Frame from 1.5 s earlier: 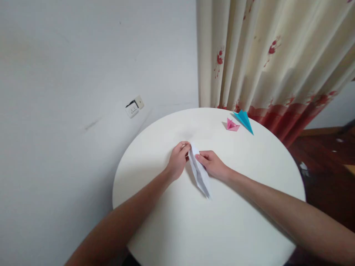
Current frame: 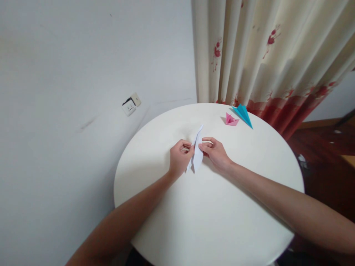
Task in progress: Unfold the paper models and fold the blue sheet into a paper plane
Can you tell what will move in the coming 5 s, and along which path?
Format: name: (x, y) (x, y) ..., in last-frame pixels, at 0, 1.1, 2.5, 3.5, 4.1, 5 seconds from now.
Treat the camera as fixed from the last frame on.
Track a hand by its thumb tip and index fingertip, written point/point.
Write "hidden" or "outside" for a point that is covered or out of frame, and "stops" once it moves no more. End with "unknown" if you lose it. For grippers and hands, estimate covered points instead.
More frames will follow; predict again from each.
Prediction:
white origami paper: (197, 151) (198, 145) (205, 141) (198, 145) (198, 146) (196, 144)
left hand: (195, 146)/(192, 147) (195, 146)/(192, 144) (195, 147)/(199, 147) (200, 150)/(199, 139) (191, 144)/(191, 140) (194, 146)/(190, 143)
right hand: (199, 145)/(202, 141) (199, 143)/(202, 146) (207, 140)/(207, 141) (200, 144)/(202, 149) (201, 143)/(204, 148) (203, 143)/(201, 139)

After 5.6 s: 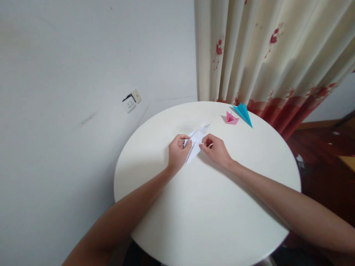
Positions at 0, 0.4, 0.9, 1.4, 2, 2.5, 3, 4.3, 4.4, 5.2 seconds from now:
white origami paper: (196, 143) (197, 144) (193, 138) (191, 134) (202, 130) (197, 137) (199, 135) (197, 144) (198, 144) (196, 139)
left hand: (192, 141)/(190, 140) (187, 139)/(186, 140) (188, 141)/(184, 143) (187, 140)/(184, 142) (195, 143)/(190, 140) (195, 142)/(196, 138) (191, 141)/(194, 134) (191, 141)/(194, 142) stops
right hand: (201, 145)/(203, 145) (210, 138)/(208, 137) (204, 139)/(206, 128) (202, 139)/(203, 139) (209, 135)/(209, 136) (200, 142)/(204, 141) (201, 141)/(208, 131) (197, 152)/(199, 144) (198, 150)/(200, 145) (202, 143)/(200, 142)

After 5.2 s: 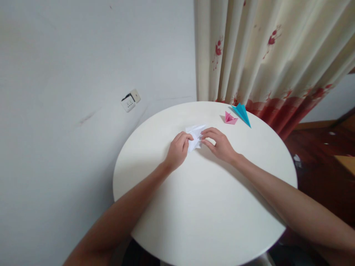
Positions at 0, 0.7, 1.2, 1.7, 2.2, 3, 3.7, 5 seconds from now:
white origami paper: (195, 137) (197, 139) (196, 136) (196, 139) (199, 144) (199, 144) (195, 150) (211, 140)
left hand: (188, 139)/(193, 141) (197, 147)/(197, 140) (189, 138)/(192, 134) (193, 143)/(194, 143) (187, 138)/(186, 136) (198, 148)/(196, 143) (187, 137)/(188, 138) (203, 150)/(194, 139)
right hand: (202, 141)/(200, 141) (201, 143)/(201, 142) (202, 142)/(201, 145) (196, 152)/(197, 155) (207, 141)/(209, 121) (203, 143)/(201, 143) (202, 147)/(200, 147) (218, 131)/(218, 131)

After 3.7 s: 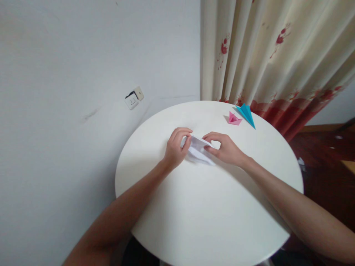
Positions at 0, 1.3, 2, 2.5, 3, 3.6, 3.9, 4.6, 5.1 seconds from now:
white origami paper: (198, 150) (215, 141) (208, 143) (207, 142) (200, 142) (200, 140) (202, 139) (204, 148) (200, 156)
left hand: (190, 137)/(191, 138) (206, 151)/(198, 139) (198, 146)/(193, 140) (195, 137)/(197, 136) (192, 141)/(193, 133) (182, 133)/(183, 138) (179, 133)/(181, 137) (189, 140)/(189, 130) (189, 139)/(186, 145)
right hand: (205, 147)/(203, 147) (222, 131)/(222, 131) (216, 135)/(216, 134) (215, 134)/(216, 133) (211, 140)/(208, 138) (216, 134)/(216, 132) (221, 131)/(218, 130) (217, 135)/(215, 137) (213, 145)/(214, 126)

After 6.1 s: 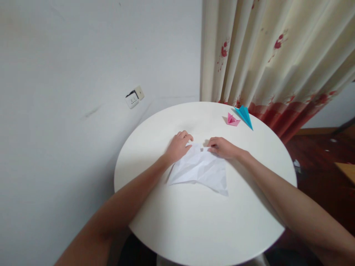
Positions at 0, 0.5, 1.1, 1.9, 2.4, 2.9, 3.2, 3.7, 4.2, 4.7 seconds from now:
white origami paper: (200, 167) (200, 160) (190, 152) (188, 151) (185, 152) (200, 125) (205, 136) (190, 143) (161, 137) (160, 134)
pink origami boat: (233, 120) (233, 120) (233, 120) (233, 120) (233, 120) (233, 120) (233, 120) (233, 120) (233, 120) (207, 128)
left hand: (190, 145)/(193, 142) (203, 158)/(207, 149) (188, 142)/(189, 133) (191, 146)/(191, 137) (187, 144)/(187, 137) (143, 118)/(140, 106) (180, 129)/(182, 121) (198, 149)/(196, 139) (174, 136)/(173, 129) (183, 131)/(182, 122)
right hand: (208, 149)/(208, 152) (207, 143)/(204, 139) (193, 160)/(195, 145) (197, 159)/(193, 149) (197, 159)/(192, 158) (217, 127)/(214, 131) (222, 133)/(218, 132) (211, 141)/(213, 141) (236, 124)/(239, 115) (215, 134)/(212, 136)

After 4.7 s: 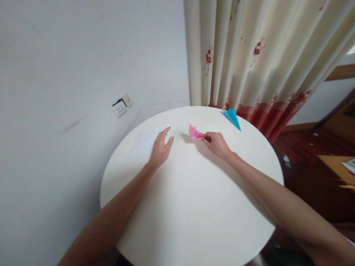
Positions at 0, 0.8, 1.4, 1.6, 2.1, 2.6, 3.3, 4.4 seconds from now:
pink origami boat: (196, 134) (184, 141) (185, 147) (190, 150) (191, 148) (190, 145) (187, 146) (181, 143)
left hand: (172, 138)/(170, 129) (177, 143)/(183, 139) (183, 144)/(184, 144) (187, 146)/(187, 147) (180, 146)/(178, 145) (184, 145)/(187, 142) (186, 147)/(187, 144) (179, 146)/(180, 136)
right hand: (204, 139)/(202, 141) (185, 159)/(184, 158) (192, 143)/(190, 138) (194, 146)/(194, 155) (196, 147)/(195, 154) (196, 145)/(195, 151) (190, 146)/(195, 155) (195, 150)/(191, 151)

